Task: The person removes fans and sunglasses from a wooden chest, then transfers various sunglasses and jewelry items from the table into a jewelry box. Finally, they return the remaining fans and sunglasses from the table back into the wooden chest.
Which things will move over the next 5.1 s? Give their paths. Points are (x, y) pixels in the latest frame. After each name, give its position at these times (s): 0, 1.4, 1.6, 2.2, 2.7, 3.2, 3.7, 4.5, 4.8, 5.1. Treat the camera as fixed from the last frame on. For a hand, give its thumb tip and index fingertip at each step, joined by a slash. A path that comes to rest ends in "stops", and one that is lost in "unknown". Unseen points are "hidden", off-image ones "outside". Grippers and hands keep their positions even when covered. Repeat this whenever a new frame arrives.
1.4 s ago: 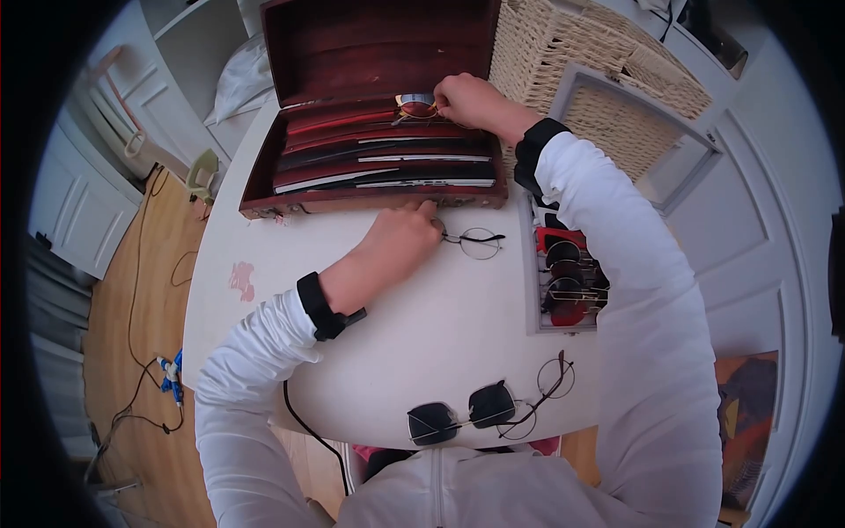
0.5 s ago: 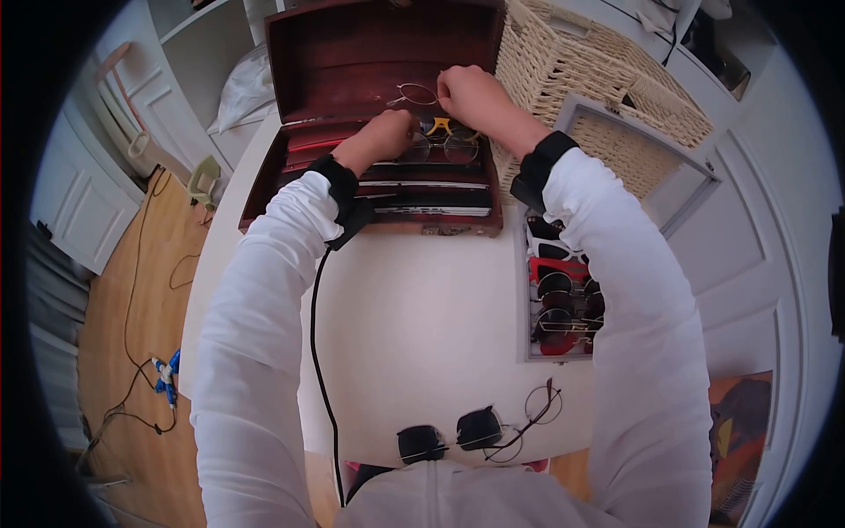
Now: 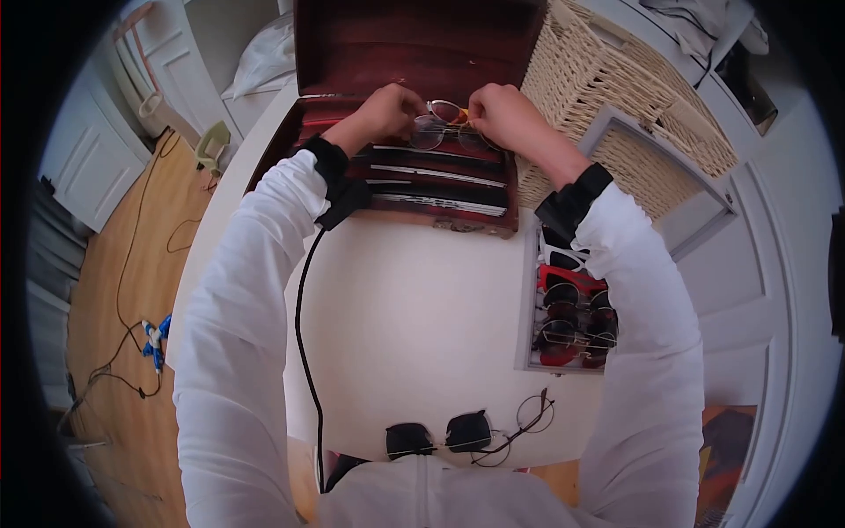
rose-gold wire-frame eyeglasses: (459, 115) hidden hidden (452, 135) stops
square dark sunglasses with gold frame: (440, 437) (440, 437) (437, 439) (450, 283) (427, 171) (463, 164) (482, 190) (432, 159) (446, 163) (447, 165)
round brown-rimmed eyeglasses: (515, 433) (515, 433) (515, 433) (515, 433) (515, 433) (515, 433) (515, 433) (515, 433) (510, 424) (496, 386)
left hand: (414, 126)/(422, 116) (390, 190)/(395, 173) (413, 218)/(414, 200) (407, 210)/(405, 220) (387, 153)/(392, 157) (425, 144)/(427, 146) (435, 164)/(438, 152) (402, 140)/(403, 134) (419, 154)/(419, 143) (415, 154)/(420, 143)
right hand: (477, 113)/(473, 118) (498, 378)/(492, 353) (477, 449)/(473, 423) (509, 299)/(508, 289) (528, 418)/(534, 382) (537, 442)/(540, 410) (505, 219)/(518, 167) (535, 450)/(522, 414) (538, 440)/(520, 407) (536, 394)/(518, 375)

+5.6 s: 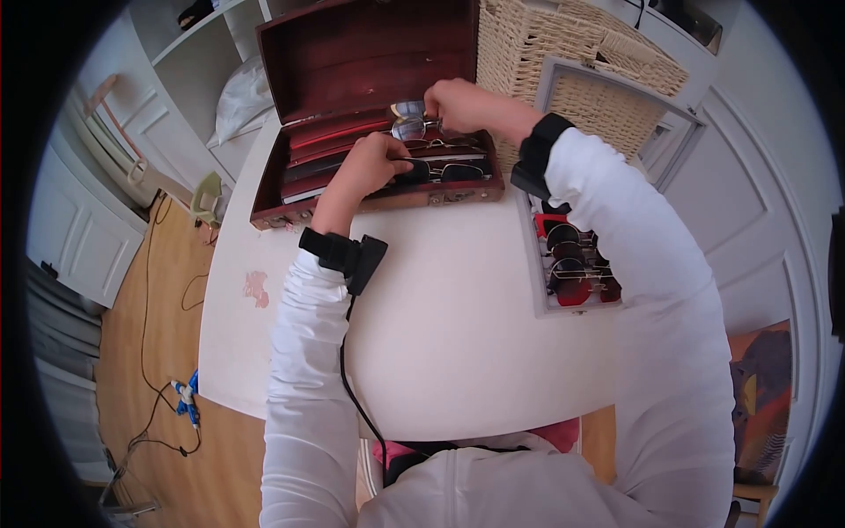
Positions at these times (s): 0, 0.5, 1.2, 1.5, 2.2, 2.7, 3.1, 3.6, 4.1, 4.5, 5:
square dark sunglasses with gold frame: (436, 173) (435, 171) (434, 171) (432, 169) (427, 156) stops
round brown-rimmed eyeglasses: (433, 128) (436, 149) (428, 143) (423, 136) (426, 141) (426, 141) (426, 141) (426, 141) (426, 141) (426, 141) hidden
dark red wooden chest: (376, 125) (376, 125) (376, 125) (376, 125) (370, 118) (365, 115) (360, 105) (359, 104) (377, 111) stops
grey jewelry box with glass lid: (577, 238) (577, 238) (577, 238) (577, 238) (577, 238) (577, 238) (577, 238) (577, 238) (577, 238) (601, 238) (592, 236)
left hand: (408, 168)/(405, 161) (409, 167)/(393, 163) (409, 163)/(388, 167) (407, 163)/(384, 168) (313, 222)/(298, 200) (315, 214)/(289, 207) (312, 198)/(288, 193) (311, 195)/(289, 188) (341, 197)/(331, 172) (532, 155)/(507, 151) (505, 140)/(490, 164)
right hand: (447, 117)/(434, 106) (453, 152)/(441, 145) (433, 139)/(436, 132) (432, 135)/(438, 128) (397, 27)/(403, 2) outside outside (372, 27)/(372, 0) (691, 236)/(694, 228) (678, 276)/(671, 257) (673, 267)/(667, 256)

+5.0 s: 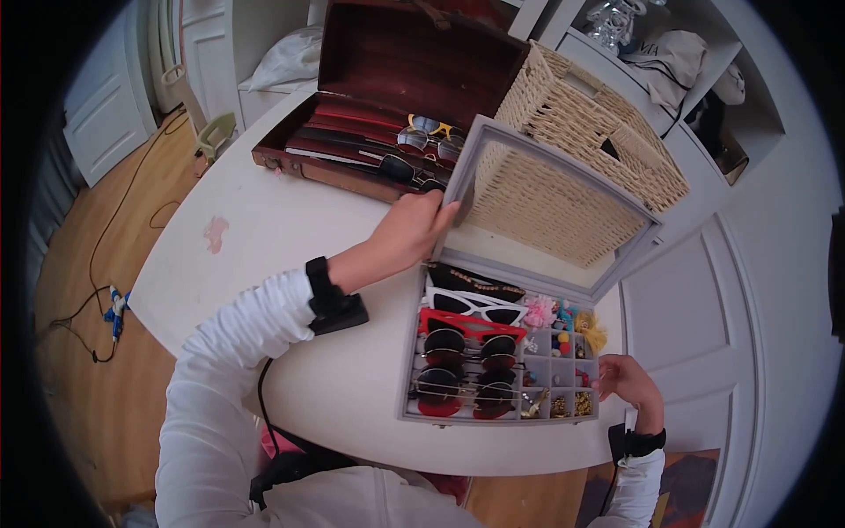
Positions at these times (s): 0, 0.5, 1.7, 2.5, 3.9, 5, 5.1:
grey jewelry box with glass lid: (508, 330) (514, 348) (492, 277) (463, 283) (497, 337) (597, 426) (588, 414)
left hand: (460, 206)/(439, 223) (494, 210)/(462, 216) (312, 102)/(326, 117) (234, 88)/(248, 128) (96, 188)/(208, 167) (611, 355)/(585, 347) (601, 335)/(576, 326)
right hand: (597, 385)/(594, 372) (590, 385)/(583, 370) (557, 323)/(572, 299) (538, 327)/(541, 315) (581, 328)/(585, 315) (649, 432)/(652, 429) (640, 425)/(645, 422)

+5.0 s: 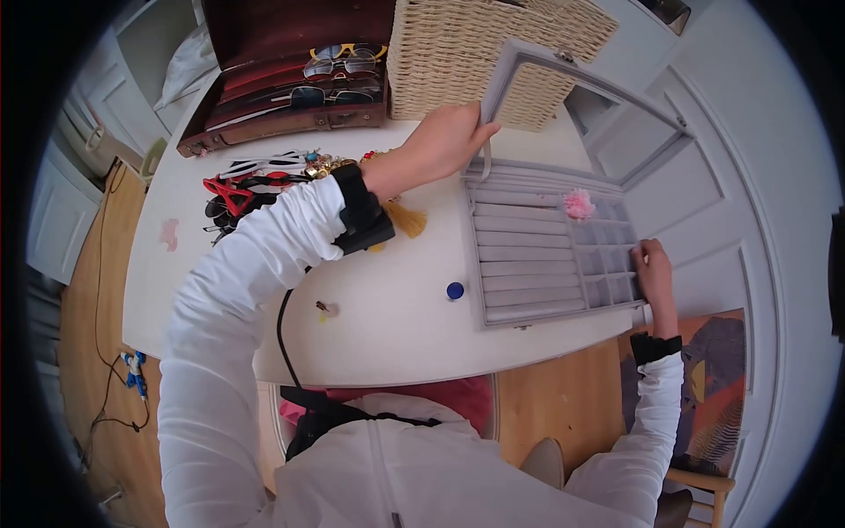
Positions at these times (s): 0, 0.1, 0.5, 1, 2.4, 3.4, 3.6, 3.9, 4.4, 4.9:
grey jewelry box with glass lid: (552, 238) (534, 226) (497, 222) (475, 220) (472, 212) (454, 206) (454, 203) (455, 207) (443, 216) (443, 216)
small white pom-pom hair clip: (326, 310) (326, 310) (326, 310) (326, 310) (326, 310) (326, 310) (326, 310) (326, 310) (360, 303) (395, 296)
blue pom-pom hair clip: (456, 290) (456, 290) (456, 290) (456, 290) (456, 290) (456, 290) (456, 290) (456, 290) (456, 290) (421, 276)
left hand: (497, 121)/(468, 131) (477, 109)/(451, 117) (410, 88)/(388, 104) (365, 151)/(377, 115) (269, 170)/(268, 148) (317, 164)/(331, 143) (321, 163)/(336, 148) (315, 186)/(323, 172) (345, 349)/(339, 341) (383, 332)/(371, 312)
right hand: (638, 247)/(642, 245) (622, 241)/(628, 237) (593, 227)/(601, 224) (582, 232)/(591, 226) (568, 140)/(566, 138) (552, 119)/(551, 122) (553, 121)/(552, 123) (551, 121)/(552, 122) (598, 102)/(608, 89) (396, 319)/(376, 303)

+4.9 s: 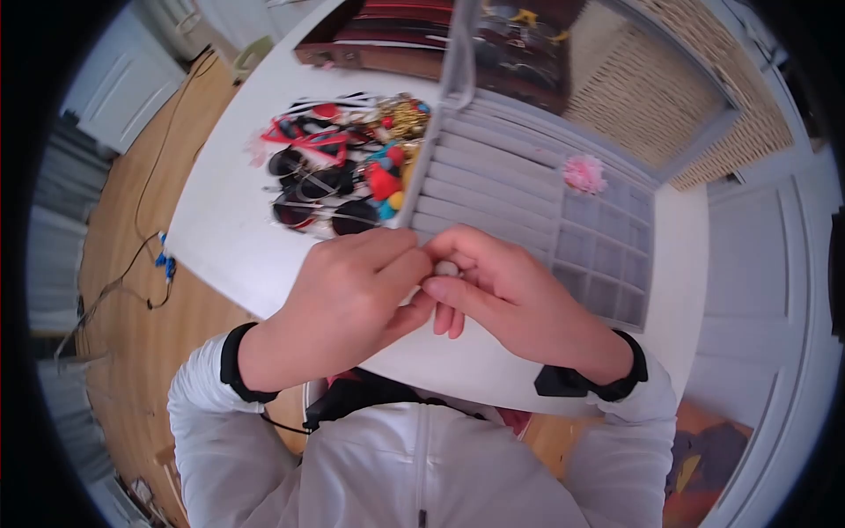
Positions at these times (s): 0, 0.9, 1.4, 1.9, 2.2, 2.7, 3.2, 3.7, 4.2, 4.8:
blue pom-pom hair clip: (401, 231) (422, 207) (594, 210) (585, 213) stops
yellow pom-pom hair clip: (396, 201) hidden hidden (507, 196) (614, 191) (602, 202) (591, 211) stops
red pom-pom hair clip: hidden hidden hidden hidden hidden (445, 111) (537, 166) (594, 209) (590, 207) (585, 205)
red and teal tassel earrings: (383, 181) (383, 181) (383, 181) (383, 181) (383, 181) (383, 181) (369, 177) (369, 152) (591, 165) (598, 173)
left hand: (420, 303)/(415, 279) (418, 232)/(424, 205) (367, 199)/(385, 168) (489, 200)/(501, 168) (404, 144)/(411, 117) (439, 132)/(436, 110) (352, 167)/(373, 147) (349, 132)/(354, 122) (583, 131)/(574, 115) (313, 105)/(323, 95)
right hand: (438, 296)/(423, 271) (547, 224)/(549, 175) (596, 213)/(599, 196) (530, 210)/(527, 180) (602, 197)/(607, 186) (567, 173)/(576, 150) (615, 198)/(606, 192) (598, 219)/(596, 199) (562, 167)/(561, 149) (597, 173)/(599, 173)

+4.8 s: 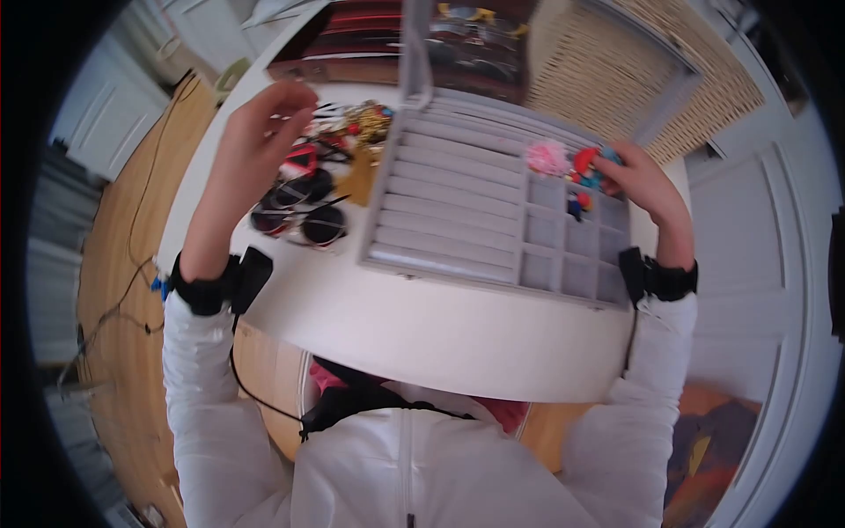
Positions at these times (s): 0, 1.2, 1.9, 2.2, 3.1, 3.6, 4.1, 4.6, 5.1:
yellow tassel earrings: (357, 178) (471, 74) (600, 145) (622, 175) (612, 168) (606, 165) (604, 161) (629, 188) (629, 188)
gold chain necklace: (370, 124) (370, 124) (370, 124) (370, 124) (370, 124) (370, 124) (370, 134) (424, 140) (556, 172)
left hand: (308, 115)/(317, 105) (450, 49)/(465, 31) (519, 103)/(518, 101) (362, 85)/(360, 80) (367, 74)/(366, 74) (325, 107)/(329, 96) (349, 131)/(361, 114) (450, 97)/(450, 85) (565, 96)/(562, 92)
right hand: (592, 167)/(594, 166) (490, 105)/(480, 69) (623, 157)/(615, 135) (629, 179)/(628, 170) (584, 174)/(580, 165) (608, 181)/(604, 173) (609, 181)/(606, 168) (472, 167)/(470, 131) (516, 199)/(490, 180)

